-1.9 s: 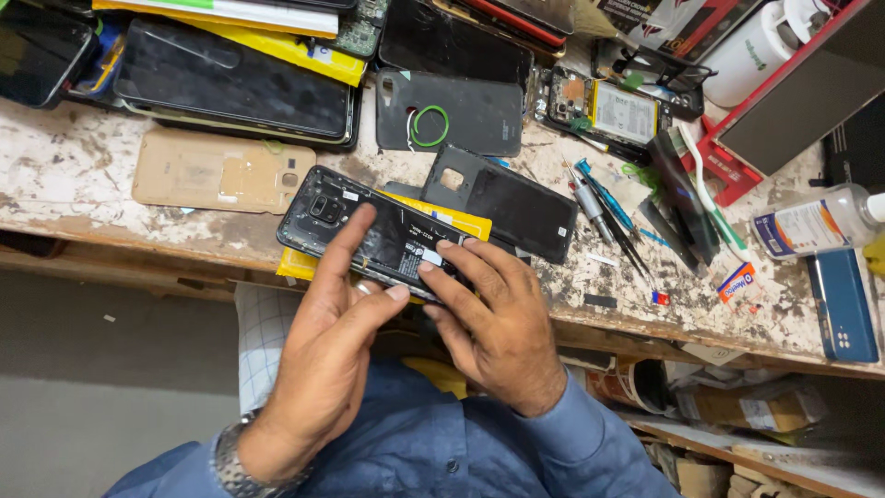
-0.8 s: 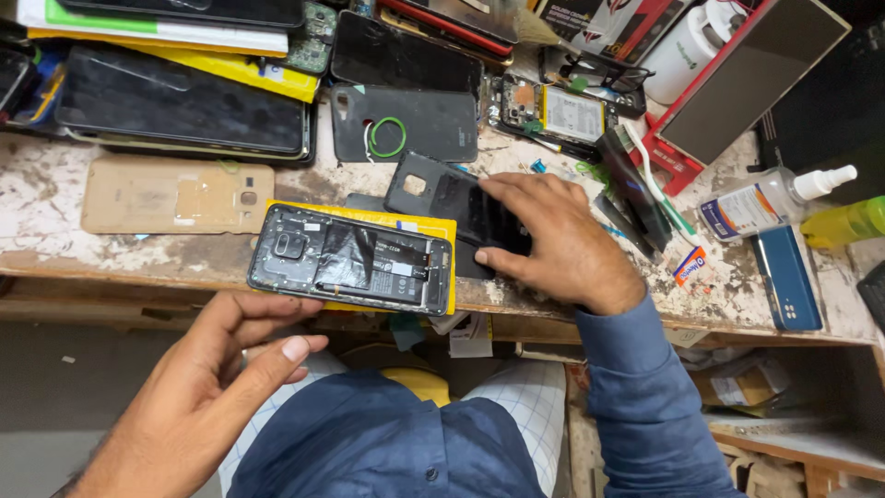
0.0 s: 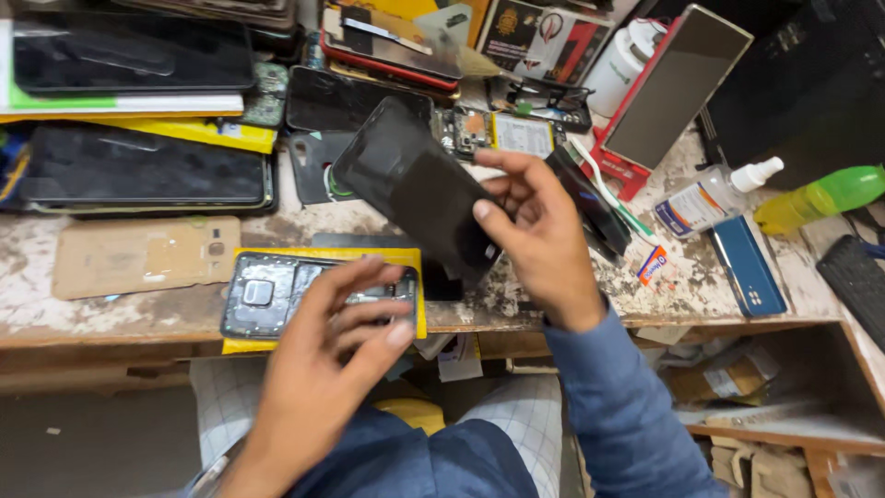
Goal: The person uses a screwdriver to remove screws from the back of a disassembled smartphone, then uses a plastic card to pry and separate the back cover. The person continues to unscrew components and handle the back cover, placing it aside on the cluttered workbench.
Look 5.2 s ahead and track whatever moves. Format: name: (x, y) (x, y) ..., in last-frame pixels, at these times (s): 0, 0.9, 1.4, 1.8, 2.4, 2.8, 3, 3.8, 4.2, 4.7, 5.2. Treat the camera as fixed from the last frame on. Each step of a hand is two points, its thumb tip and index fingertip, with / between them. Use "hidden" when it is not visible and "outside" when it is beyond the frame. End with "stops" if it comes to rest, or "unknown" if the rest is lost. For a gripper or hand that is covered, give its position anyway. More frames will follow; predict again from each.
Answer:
black phone back cover with white sticker: (419, 190) (359, 289) (361, 291) (348, 276) (318, 265) (315, 261) (295, 257) (265, 254) (285, 261) (315, 296) (345, 351)
left hand: (399, 333)/(380, 279) (404, 305)/(406, 291) (400, 304)/(401, 284) (386, 281)/(389, 266) (360, 271)/(363, 254) (359, 267)/(360, 251) (342, 261)/(342, 244) (310, 248)/(311, 232) (330, 260)/(332, 243) (368, 285)/(367, 269) (391, 306)/(384, 274)
right hand: (474, 210)/(478, 161) (447, 286)/(449, 275) (491, 263)/(499, 267) (486, 321)/(489, 285) (511, 314)/(512, 324) (524, 362)/(529, 362) (575, 406)/(581, 406) unknown

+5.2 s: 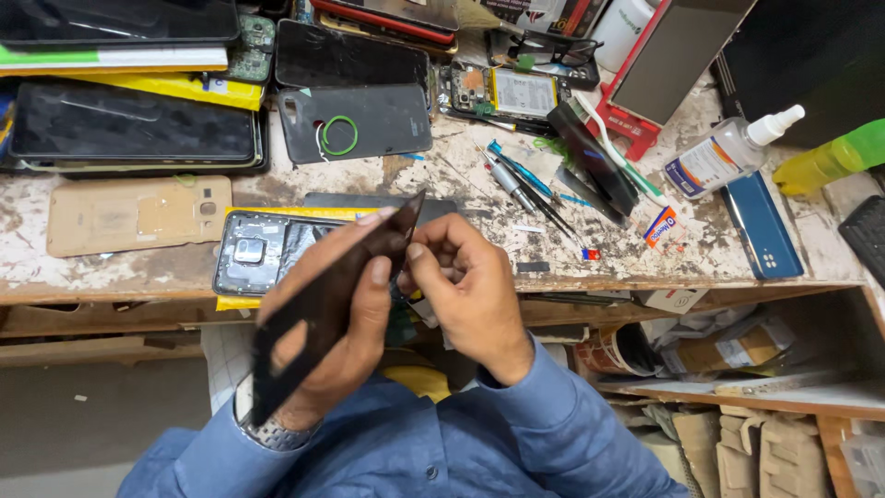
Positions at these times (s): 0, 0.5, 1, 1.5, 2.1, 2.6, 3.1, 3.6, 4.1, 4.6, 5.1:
black phone back cover with white sticker: (335, 304) (364, 312) (275, 249) (446, 302) (416, 277) (429, 278) (411, 309) (411, 302) (414, 314) (403, 313) (413, 310)
left hand: (381, 258)/(372, 225) (399, 270)/(382, 231) (328, 235)/(323, 214) (362, 405)/(435, 298) (426, 304)/(430, 277) (428, 313)/(436, 242) (421, 297)/(448, 261) (424, 303)/(436, 275) (425, 306)/(435, 276) (416, 305)/(426, 272) (418, 308)/(418, 267)
right hand: (412, 248)/(411, 249) (419, 242)/(425, 236) (434, 245)/(431, 225) (497, 221)/(485, 200) (452, 248)/(455, 236) (461, 245)/(465, 239) (508, 196)/(517, 217) (450, 250)/(466, 214) (451, 261)/(466, 221) (443, 266)/(460, 225) (447, 242)/(456, 209)

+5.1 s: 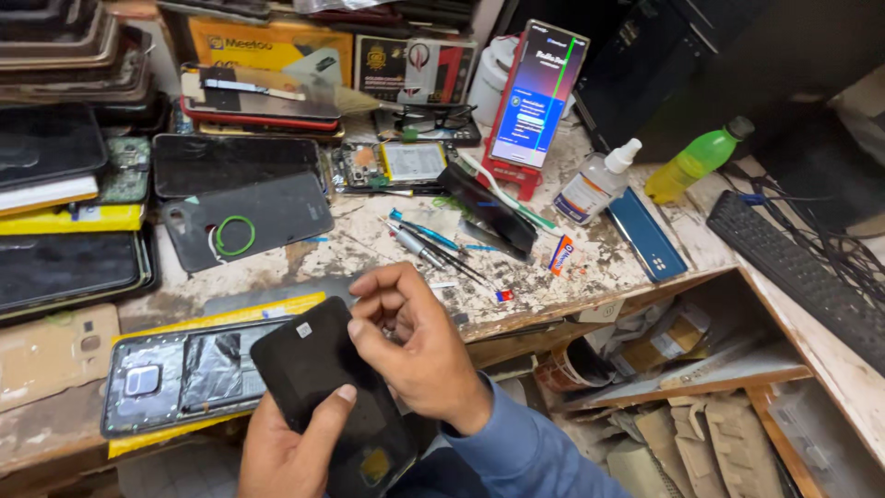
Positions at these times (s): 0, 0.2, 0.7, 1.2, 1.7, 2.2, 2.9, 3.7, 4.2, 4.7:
black phone back cover with white sticker: (336, 401) (337, 404) (336, 399) (338, 401) (337, 397) (337, 406) (335, 418) stops
left hand: (345, 395)/(340, 352) (347, 401)/(343, 351) (346, 399)/(336, 347) (347, 398)/(350, 352) (346, 398)/(338, 343) (350, 407)/(336, 348) (347, 407)/(340, 346) (342, 412)/(338, 345) (340, 418)/(341, 356) (341, 419)/(341, 357)
right hand: (354, 327)/(359, 293) (349, 310)/(348, 286) (348, 298)/(344, 288) (347, 296)/(358, 282) (357, 313)/(356, 291) (353, 350)/(352, 324) (399, 259)/(409, 258) (357, 321)/(355, 298) (367, 330)/(361, 307) (355, 329)/(359, 303)

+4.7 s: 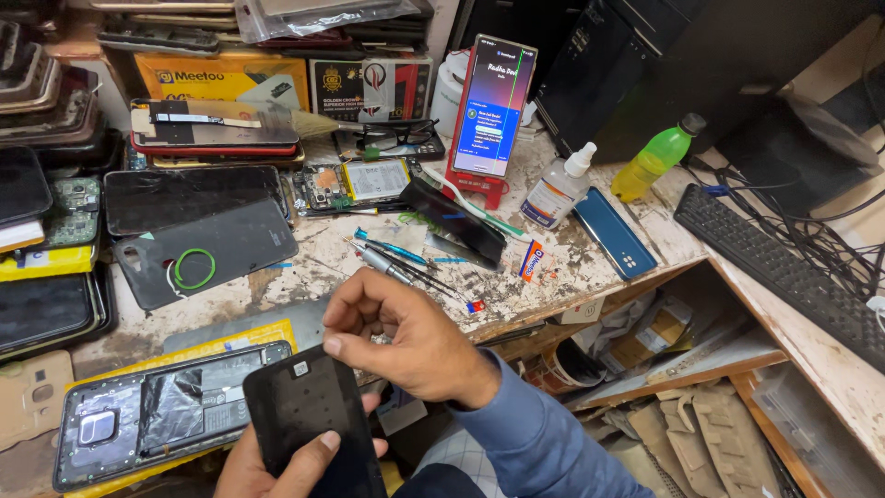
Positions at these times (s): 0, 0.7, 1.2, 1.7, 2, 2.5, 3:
left hand: (328, 440)/(325, 377) (321, 437)/(317, 374) (317, 434)/(313, 368) (319, 436)/(314, 369) (316, 434)/(312, 369) (325, 427)/(310, 363) (324, 435)/(307, 374)
right hand: (331, 348)/(334, 322) (341, 347)/(334, 326) (340, 348)/(332, 320) (332, 333)/(329, 314) (331, 336)/(328, 313) (342, 341)/(333, 317) (349, 350)/(345, 328)

